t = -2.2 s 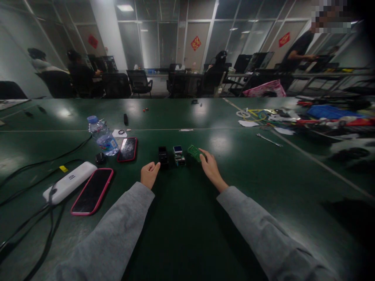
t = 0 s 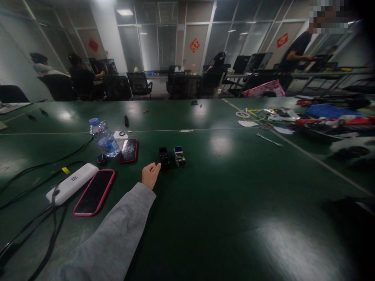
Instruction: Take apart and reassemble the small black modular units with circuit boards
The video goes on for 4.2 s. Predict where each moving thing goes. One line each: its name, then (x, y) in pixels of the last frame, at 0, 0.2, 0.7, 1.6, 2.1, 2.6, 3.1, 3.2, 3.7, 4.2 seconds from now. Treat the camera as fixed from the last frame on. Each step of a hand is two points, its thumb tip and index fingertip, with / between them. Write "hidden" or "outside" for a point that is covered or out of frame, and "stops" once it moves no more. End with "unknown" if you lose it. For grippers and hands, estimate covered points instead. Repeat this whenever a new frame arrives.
left hand: (160, 164)/(153, 173) (160, 164)/(153, 173) (160, 165)/(153, 173) (160, 164)/(153, 173) (161, 164)/(153, 173) (161, 164)/(153, 173) (167, 164)/(159, 153) (169, 163)/(161, 151) (171, 165)/(164, 150) (171, 165)/(164, 150)

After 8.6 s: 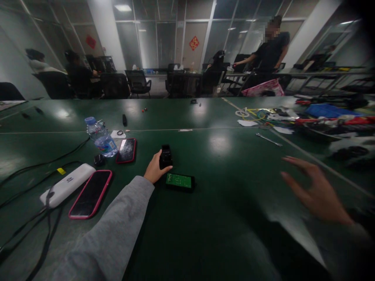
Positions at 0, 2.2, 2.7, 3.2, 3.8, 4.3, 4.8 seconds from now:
black plastic module cover: (166, 156) hidden hidden hidden (187, 155) stops
green circuit board with small screen: (179, 181) (179, 181) (179, 181) (179, 181) (178, 169) (174, 162) (167, 151)
black plastic module cover: (180, 188) (180, 188) (180, 188) (180, 188) (177, 176) (175, 170) (168, 159)
left hand: (171, 167)/(162, 150) (171, 164)/(172, 159) (171, 165)/(173, 160) (173, 188)/(178, 164) (173, 170)/(168, 156) (178, 177)/(176, 162) (168, 166)/(168, 153)

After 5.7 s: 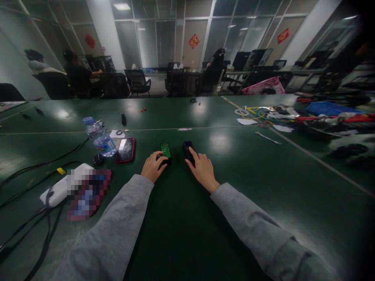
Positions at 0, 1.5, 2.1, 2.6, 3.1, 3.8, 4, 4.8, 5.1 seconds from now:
black plastic module cover: (189, 151) (200, 147) (200, 147) (200, 147) (194, 142) (189, 147) stops
right hand: (188, 160)/(191, 148) (201, 155)/(205, 147) (202, 154)/(206, 150) (203, 155)/(206, 145) (195, 153)/(200, 141) (189, 155)/(191, 145) (183, 159)/(183, 150) (177, 164)/(177, 156) (177, 164)/(177, 156)

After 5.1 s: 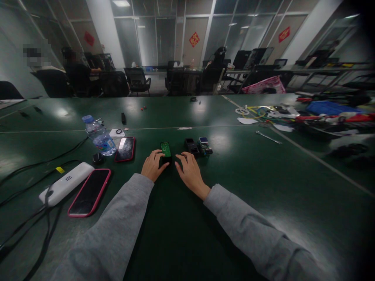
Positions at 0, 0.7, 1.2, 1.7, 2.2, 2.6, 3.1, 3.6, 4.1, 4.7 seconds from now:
green circuit board with small screen: (165, 149) (165, 149) (165, 149) (166, 150) (166, 150) (162, 155) (159, 157) hidden hidden hidden
black plastic module cover: (167, 159) (167, 159) (167, 159) (166, 158) (164, 155) (160, 152) (158, 155) (160, 157) (161, 155) (174, 147)
left hand: (168, 163)/(164, 155) (168, 163)/(164, 155) (168, 163)/(165, 156) (161, 157)/(162, 154) (158, 155)/(159, 152) (156, 152)/(149, 146) (157, 151)/(153, 148) (161, 155)/(154, 146) (160, 149)/(158, 145) (159, 150)/(160, 147)
right hand: (177, 163)/(177, 155) (177, 163)/(177, 156) (177, 163)/(177, 156) (170, 163)/(171, 153) (166, 160)/(168, 149) (171, 155)/(169, 154) (168, 154)/(166, 153) (160, 167)/(165, 149) (161, 166)/(166, 147) (170, 158)/(177, 143)

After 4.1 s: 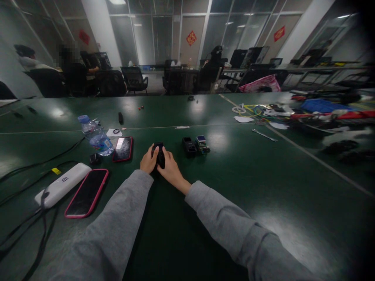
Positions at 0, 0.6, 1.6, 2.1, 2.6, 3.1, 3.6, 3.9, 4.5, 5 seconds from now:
black plastic module cover: (159, 155) (171, 146) (155, 152) (155, 153) (157, 151) (157, 150) (157, 150) (157, 150) (157, 147) (157, 147)
left hand: (158, 149)/(155, 145) (156, 149)/(157, 146) (152, 149)/(153, 145) (162, 161)/(157, 149) stops
right hand: (159, 165)/(163, 146) (167, 157)/(174, 142) (157, 162)/(152, 149) (174, 162)/(172, 151) (173, 161)/(172, 150) (172, 162)/(171, 150) (171, 163)/(172, 150) (171, 163)/(171, 149) (191, 152)/(191, 144) (189, 155)/(187, 148)

